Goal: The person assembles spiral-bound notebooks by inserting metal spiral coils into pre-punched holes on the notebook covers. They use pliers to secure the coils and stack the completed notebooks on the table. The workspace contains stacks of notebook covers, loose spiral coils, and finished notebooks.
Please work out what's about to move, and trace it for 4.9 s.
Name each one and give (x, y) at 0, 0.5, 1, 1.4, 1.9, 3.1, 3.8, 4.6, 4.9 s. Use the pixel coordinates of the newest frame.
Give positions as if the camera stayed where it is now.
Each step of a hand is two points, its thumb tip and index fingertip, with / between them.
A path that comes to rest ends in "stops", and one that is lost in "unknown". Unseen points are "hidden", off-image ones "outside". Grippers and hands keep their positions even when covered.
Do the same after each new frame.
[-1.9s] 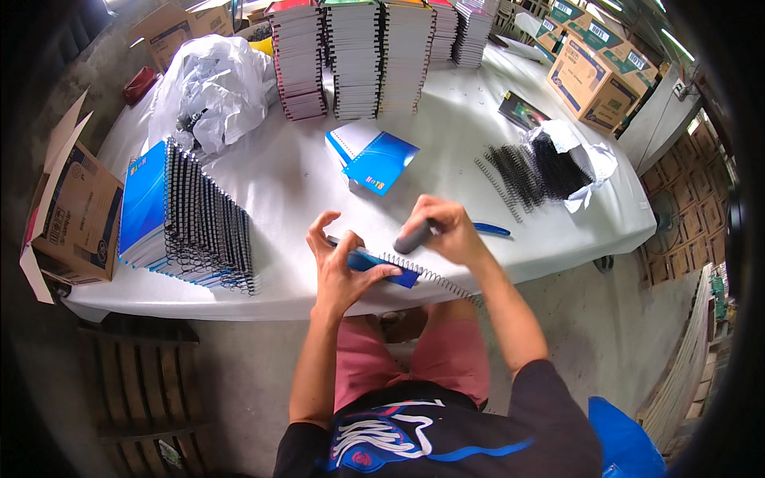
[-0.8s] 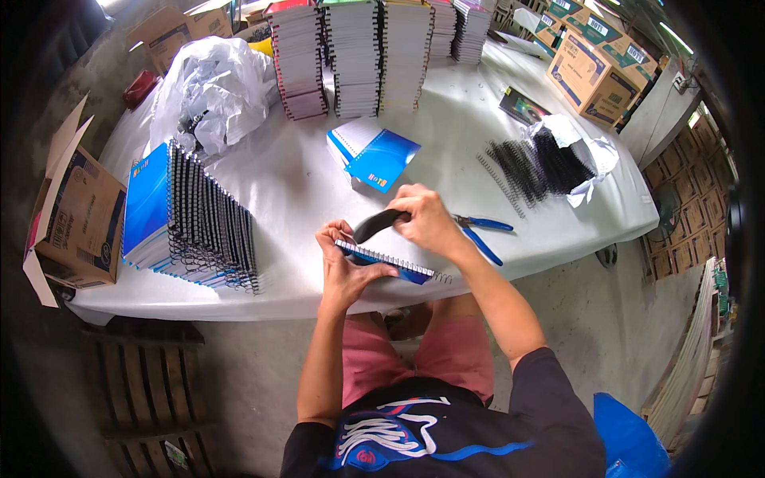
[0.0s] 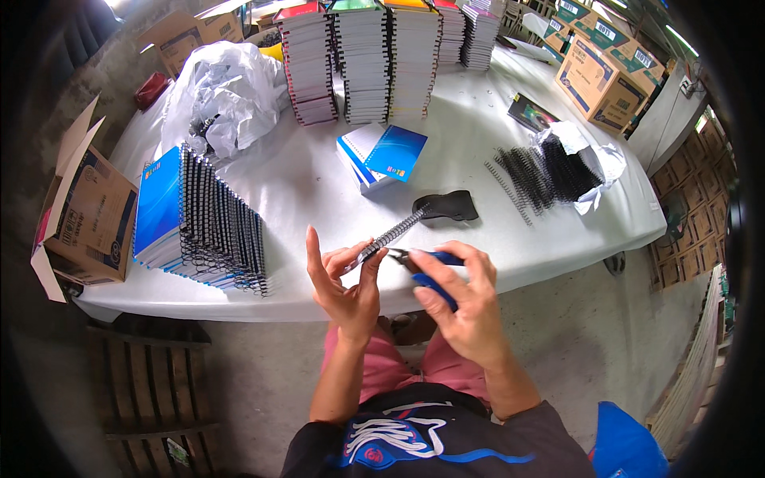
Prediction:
blue-handled pliers: (428, 270) (405, 307) (483, 241) (489, 242) stops
blue notebook: (378, 246) (378, 233) (369, 233) (270, 237) (165, 198) (154, 199) stops
blue notebook: (396, 152) (396, 152) (396, 152) (396, 152) (396, 152) (396, 152) (396, 145) (366, 247) (354, 247)
black spiral coil: (386, 238) (392, 225) (370, 204) (242, 216) (142, 197) hidden hidden hidden hidden
black spiral coil: hidden hidden hidden hidden hidden hidden hidden (492, 166) (477, 128)
left hand: (378, 252)/(304, 229) (375, 257)/(312, 242) (309, 242)/(305, 223) (237, 306)/(188, 284) (142, 239)/(134, 224) (367, 267)/(356, 228) (354, 172)/(348, 152) (326, 237)/(355, 212) (325, 244)/(348, 214)
right hand: (418, 292)/(418, 255) (421, 293)/(389, 286) (456, 246)/(469, 219) (326, 185)/(329, 140) (173, 162)/(185, 139) (431, 197)/(426, 219) (399, 163)/(412, 146) (486, 169)/(483, 153) (487, 150)/(480, 124)

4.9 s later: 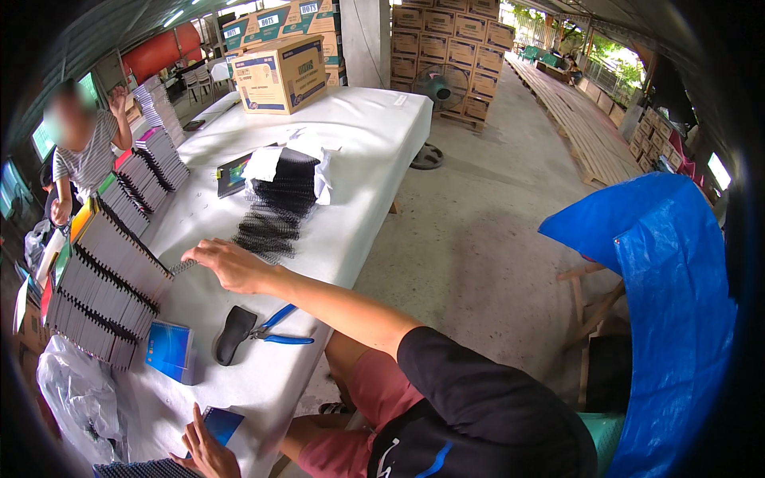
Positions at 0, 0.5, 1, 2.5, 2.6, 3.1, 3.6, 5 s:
black rubber pad: (234, 333) (234, 333) (234, 333) (234, 333) (234, 333) (234, 333) (235, 317) (260, 401)
blue notebook: (220, 427) (218, 432) (214, 443) (228, 429) (228, 429) (231, 430) (234, 428) (244, 431)
black spiral coil: (189, 264) (214, 391) (242, 374) (252, 385) (249, 386) (249, 393) (268, 378) (273, 401)
left hand: (212, 438)/(197, 409) (228, 412)/(202, 425) (238, 409)/(212, 431) (247, 398)/(217, 414) (248, 398)/(217, 415) (250, 399)/(226, 425) (254, 407)/(221, 427) (264, 414)/(220, 434)
right hand: (212, 267)/(187, 260) (222, 391)/(213, 385) (247, 376)/(238, 374) (248, 399)/(247, 394) (240, 399)/(237, 393) (234, 410)/(236, 401) (243, 310)/(230, 314) (244, 407)/(231, 420)

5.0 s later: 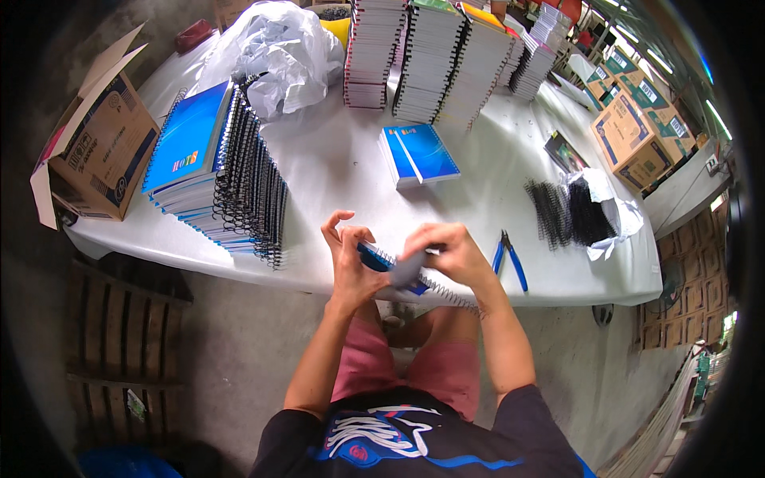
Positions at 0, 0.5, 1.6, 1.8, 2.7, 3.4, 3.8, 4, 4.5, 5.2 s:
black rubber pad: (410, 266) (392, 239) (447, 216) stops
blue-handled pliers: (508, 257) (508, 257) (455, 283) (437, 286) (513, 258) stops
blue notebook: (390, 268) (392, 267) (385, 254) (396, 255) (399, 234) (195, 132) (175, 140) (199, 134) (185, 137) (185, 137)
blue notebook: (424, 152) (424, 152) (424, 152) (424, 152) (424, 152) (424, 152) (424, 152) (424, 152) (424, 152) (430, 127)
black spiral coil: (435, 287) (410, 271) (403, 245) (411, 244) (403, 210) (234, 119) (210, 128) (236, 126) hidden hidden
left hand: (416, 281)/(369, 240) (413, 278)/(356, 233) (396, 260)/(342, 233) (398, 264)/(347, 241) (332, 240)/(329, 220) (181, 190)/(145, 164) (201, 185)/(150, 161) (187, 177)/(160, 156) (124, 241)/(101, 218) (410, 192)/(382, 160)
right hand: (418, 259)/(402, 252) (407, 247)/(395, 239) (446, 293)/(453, 258) (423, 304)/(425, 270) (464, 253)/(472, 226) outside (170, 84)/(138, 50) (212, 74)/(217, 73) (351, 93)/(374, 64) (447, 139)/(442, 137)

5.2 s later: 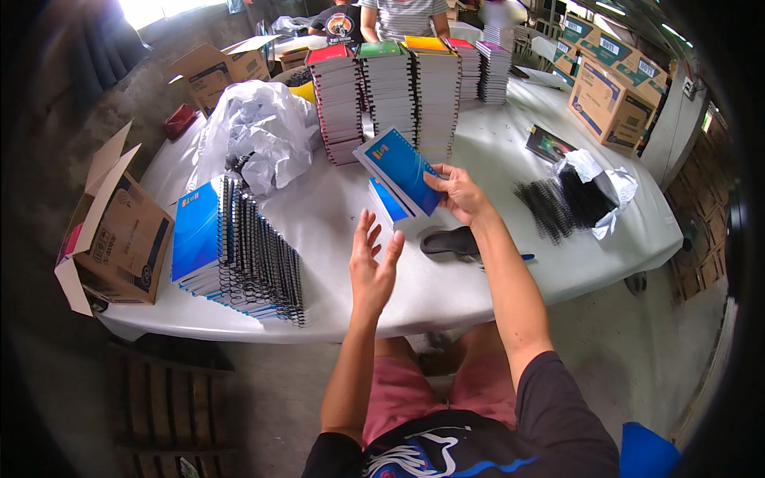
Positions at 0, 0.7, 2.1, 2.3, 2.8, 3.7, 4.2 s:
black rubber pad: (451, 244) (451, 244) (451, 244) (451, 244) (451, 244) (451, 244) (487, 298)
blue notebook: (402, 171) (437, 175) (410, 283) (408, 288) (408, 285) (406, 289) (420, 301)
blue notebook: (390, 201) (409, 201) stops
black spiral coil: hidden hidden (474, 276) (466, 280) (468, 285) (475, 288) (466, 303)
left hand: (399, 234)/(370, 212) (395, 210)/(360, 192) (443, 289)/(421, 278) (443, 291)/(420, 279) (445, 288)/(421, 276) (448, 300)/(415, 286) (452, 304)/(414, 291)
right hand: (424, 174)/(421, 172) (454, 186)/(455, 177) (473, 277)/(467, 265) (460, 285)/(454, 273) (463, 285)/(456, 282) (464, 256)/(452, 256) (467, 291)/(463, 287)

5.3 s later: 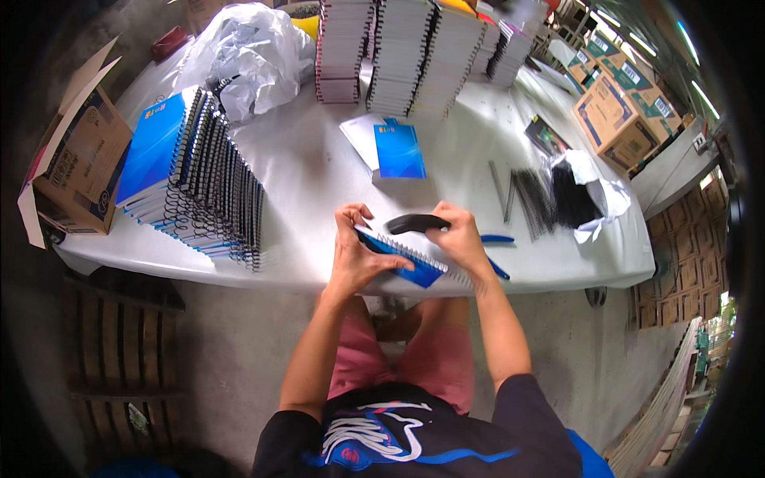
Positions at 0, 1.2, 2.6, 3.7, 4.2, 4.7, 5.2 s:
black rubber pad: (417, 223) (424, 195) stops
blue notebook: (400, 257) (403, 233) (383, 222) (157, 138) stops
blue notebook: (399, 151) (399, 151) (399, 151) (399, 151) (404, 150) (398, 150) (402, 182)
black spiral coil: (418, 253) (413, 227) (389, 193) (140, 139) hidden hidden hidden
left hand: (414, 263)/(360, 215) (388, 242)/(376, 237) (324, 242)/(290, 209) (134, 152)/(135, 147) (80, 343)/(60, 296) (370, 140)/(346, 145) (393, 206)/(353, 157)
right hand: (429, 234)/(419, 223) (481, 264)/(493, 240) (429, 247)/(429, 209) (203, 63)/(204, 69) (407, 138)/(430, 135) (391, 154)/(406, 148) (415, 195)/(424, 168)

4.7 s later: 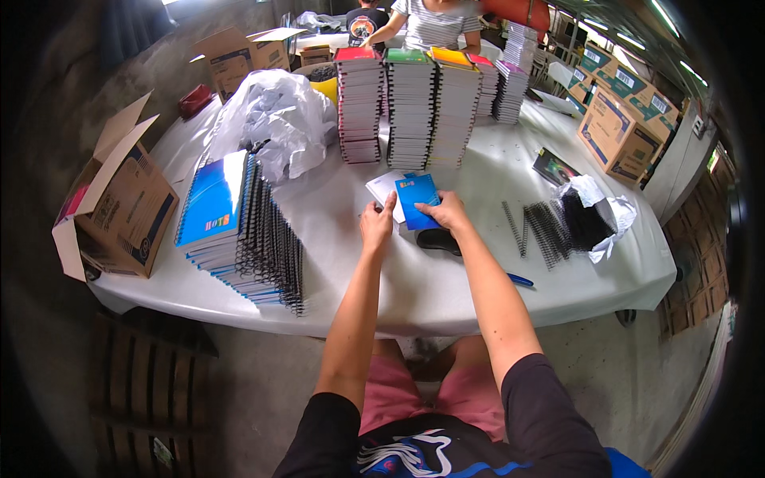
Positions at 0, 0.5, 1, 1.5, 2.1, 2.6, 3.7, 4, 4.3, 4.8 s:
black rubber pad: (438, 241) (438, 241) (438, 241) (438, 241) (438, 241) (438, 241) (438, 241) (438, 241) (447, 232) (453, 292)
blue notebook: (420, 202) (429, 230) (437, 297) (428, 293) (419, 289) (413, 278) (420, 274) (415, 280) (416, 288) (416, 292)
black spiral coil: (513, 227) (513, 227) (513, 222) (519, 205) (472, 276) (465, 273) (465, 274) (468, 287) (466, 303) (474, 317)
left hand: (394, 195)/(373, 201) (418, 253)/(381, 213) (450, 302)/(437, 278) (459, 291)/(429, 279) (451, 293)/(421, 276) (445, 282)/(418, 263) (454, 282)/(425, 264) (442, 293)/(414, 271) (445, 304)/(417, 276) (440, 302)/(407, 286)
right hand: (414, 207)/(427, 199) (437, 242)/(443, 216) (505, 217)/(515, 194) (511, 210)/(502, 179) (465, 283)/(461, 269) (458, 283)/(452, 269) (455, 268)/(455, 268) (457, 266)/(453, 268) (465, 241)/(456, 226) (459, 284)/(447, 278)

